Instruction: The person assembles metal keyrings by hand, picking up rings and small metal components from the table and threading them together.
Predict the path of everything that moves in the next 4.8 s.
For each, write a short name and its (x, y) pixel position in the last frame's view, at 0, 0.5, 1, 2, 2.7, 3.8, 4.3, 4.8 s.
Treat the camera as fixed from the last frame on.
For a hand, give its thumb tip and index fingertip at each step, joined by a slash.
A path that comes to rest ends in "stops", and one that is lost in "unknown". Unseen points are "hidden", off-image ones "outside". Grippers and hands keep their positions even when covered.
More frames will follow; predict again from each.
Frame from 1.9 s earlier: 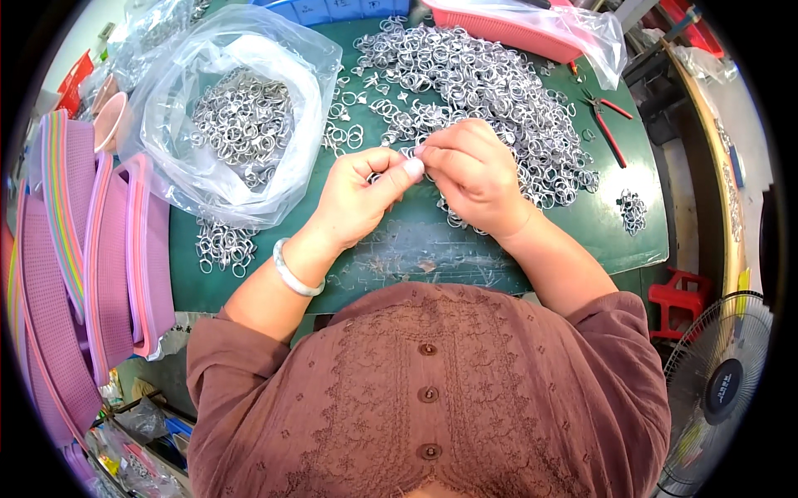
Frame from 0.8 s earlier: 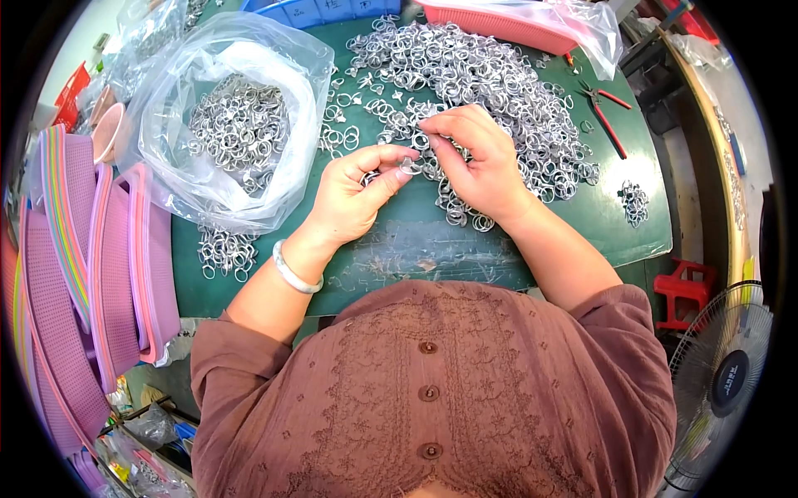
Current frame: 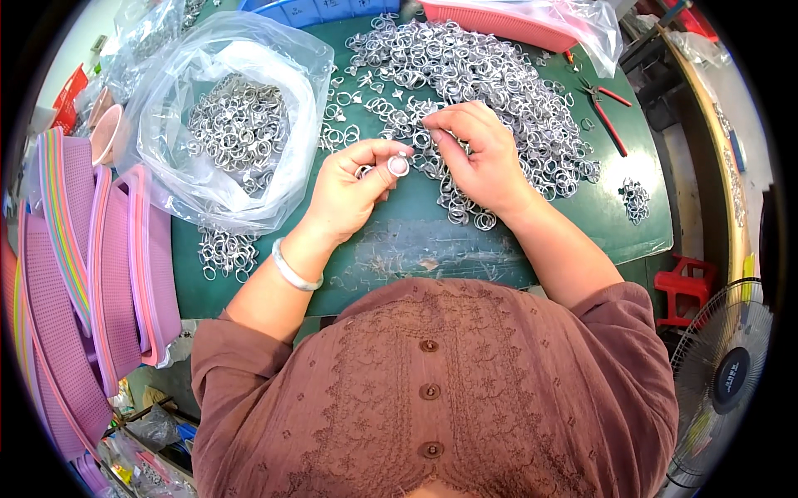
silver metal ring: (398, 164) (361, 156) hidden hidden hidden hidden hidden hidden
silver metal ring: hidden hidden (413, 151) (406, 149) (394, 153) hidden hidden hidden
silver metal ring: hidden hidden (410, 178) (410, 178) (410, 178) (413, 164) (411, 162) (405, 159)
left hand: (405, 165)/(410, 154) (359, 150)/(375, 130) (399, 156)/(402, 163) (398, 152)/(407, 155) (388, 149)/(406, 153) (377, 147)/(389, 150) (413, 182)/(405, 150) (403, 167)/(397, 154)
right hand: (439, 134)/(433, 125) (421, 170)/(421, 159) (423, 153)/(423, 149) (423, 162)/(419, 132) (427, 155)/(421, 132) (420, 168)/(414, 160) (423, 165)/(413, 117) (426, 167)/(409, 121)

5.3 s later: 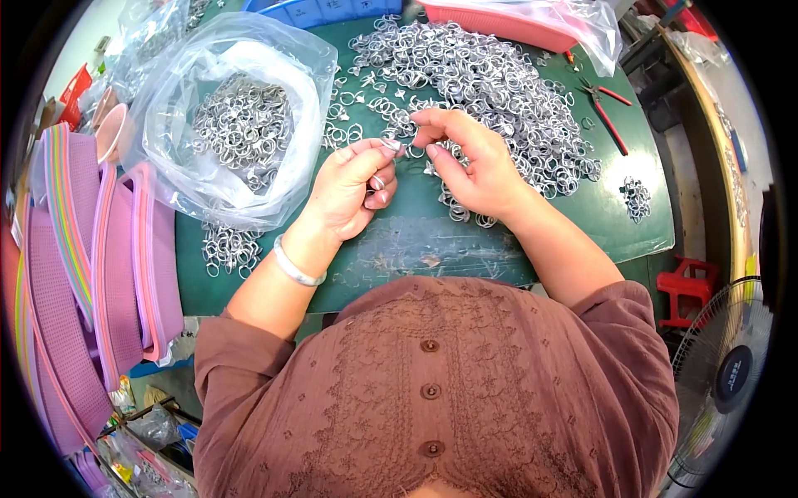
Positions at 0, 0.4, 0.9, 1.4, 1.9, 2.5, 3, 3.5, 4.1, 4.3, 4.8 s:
bunch of silver rings: (375, 184) (379, 185) (364, 172) (357, 169) (361, 178) (359, 169) (355, 171) (355, 174) (355, 177) (362, 173) (363, 180)
silver metal ring: (393, 146) (397, 152) (362, 139) hidden hidden hidden hidden hidden hidden hidden hidden
silver metal ring: hidden hidden hidden hidden (400, 146) (402, 145) (393, 158) (270, 238) (267, 244) stops
left hand: (388, 146)/(399, 152) (396, 149)/(404, 151) (363, 139)/(376, 139) (350, 136)/(377, 136) (374, 139)/(382, 145) (397, 161)/(399, 150) (396, 161)/(394, 160) (273, 243)/(265, 246) (387, 173)/(386, 168) (400, 169)/(398, 162) (412, 169)/(404, 150)
right hand: (438, 150)/(420, 119) (437, 149)/(421, 121) (436, 138)/(423, 124) (411, 156)/(412, 147) (409, 156)/(409, 153) (413, 157)/(411, 145) (414, 167)/(411, 157) (431, 144)/(423, 143) (416, 153)/(407, 147) (418, 163)/(410, 150) (424, 162)/(409, 135)

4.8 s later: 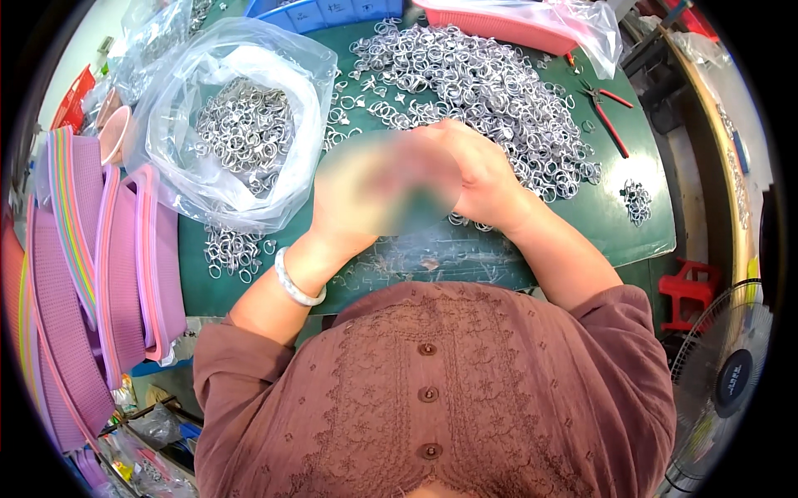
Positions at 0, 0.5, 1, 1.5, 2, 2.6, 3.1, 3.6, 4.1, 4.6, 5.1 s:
bunch of silver rings: (363, 184) (364, 190) (364, 191) (343, 170) (230, 119) hidden hidden hidden hidden hidden hidden
silver metal ring: hidden hidden hidden hidden hidden (392, 156) (399, 158) (397, 151) (388, 166) (370, 159) hidden
left hand: (411, 173)/(403, 154) (377, 143)/(399, 149) (376, 147)/(391, 157) (332, 129)/(362, 138) (242, 108)/(232, 95) (387, 164)/(381, 158) (395, 168)/(390, 166) (385, 157)/(401, 156) (390, 163)/(404, 154) (378, 166)/(386, 146) (368, 160)/(371, 156)
right hand: (423, 166)/(407, 139) (431, 144)/(425, 125) (429, 147)/(424, 131) (430, 147)/(424, 133) (414, 155)/(412, 148) (408, 160)/(409, 154) (417, 162)/(408, 131) (428, 152)/(418, 120) (430, 143)/(421, 121) (427, 133)/(419, 122) (395, 142)/(388, 136)

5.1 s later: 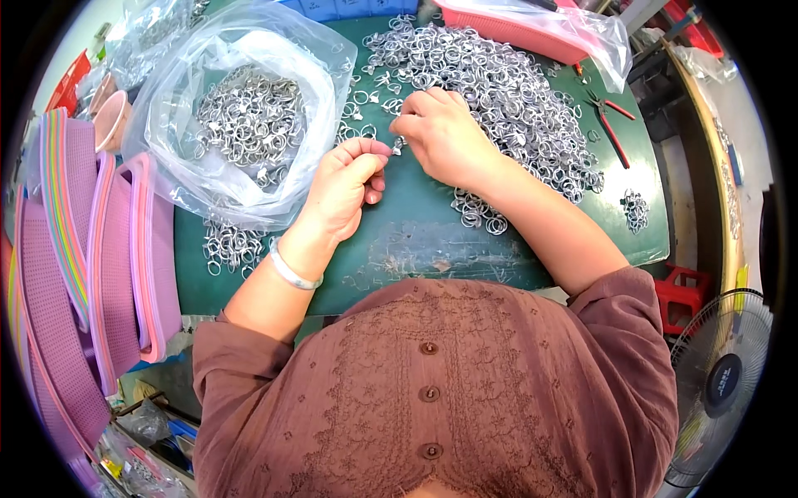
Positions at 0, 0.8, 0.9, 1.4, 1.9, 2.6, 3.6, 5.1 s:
silver metal ring: (399, 144) (418, 148) (419, 151) (414, 154) (407, 148) (392, 146) (369, 168) hidden
left hand: (382, 157)/(385, 153) (400, 157)/(403, 146) (409, 162)/(408, 152) (418, 167)/(414, 160) (398, 147)/(407, 152) (385, 142)/(403, 148) (368, 142)/(386, 144) (380, 141)/(394, 136)
right hand: (409, 141)/(402, 134) (425, 131)/(416, 139) (426, 134)/(417, 141) (421, 143)/(411, 155) (434, 128)/(416, 142) (439, 118)/(426, 121) (418, 143)/(413, 138) (425, 132)/(412, 125)

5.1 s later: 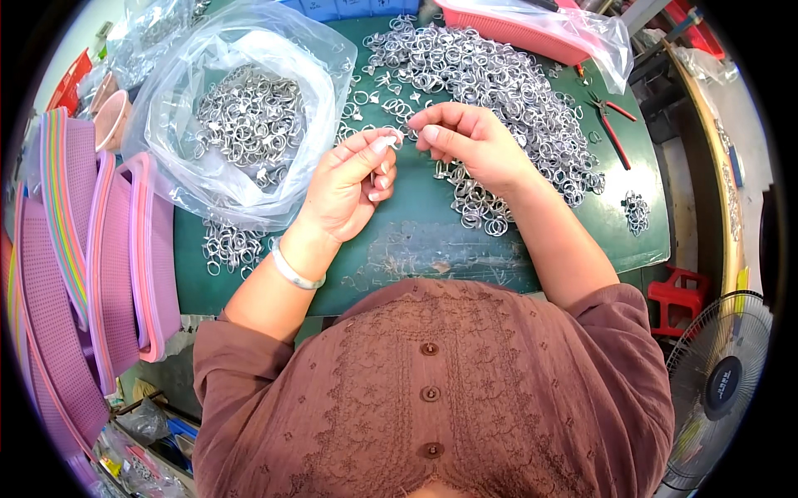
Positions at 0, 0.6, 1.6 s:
silver metal ring: (394, 138) (368, 155) hidden
left hand: (380, 141)/(395, 137) (354, 136)/(377, 131) (385, 147)/(394, 144)
right hand: (426, 132)/(413, 126) (407, 137)/(407, 131) (407, 155)/(401, 137)

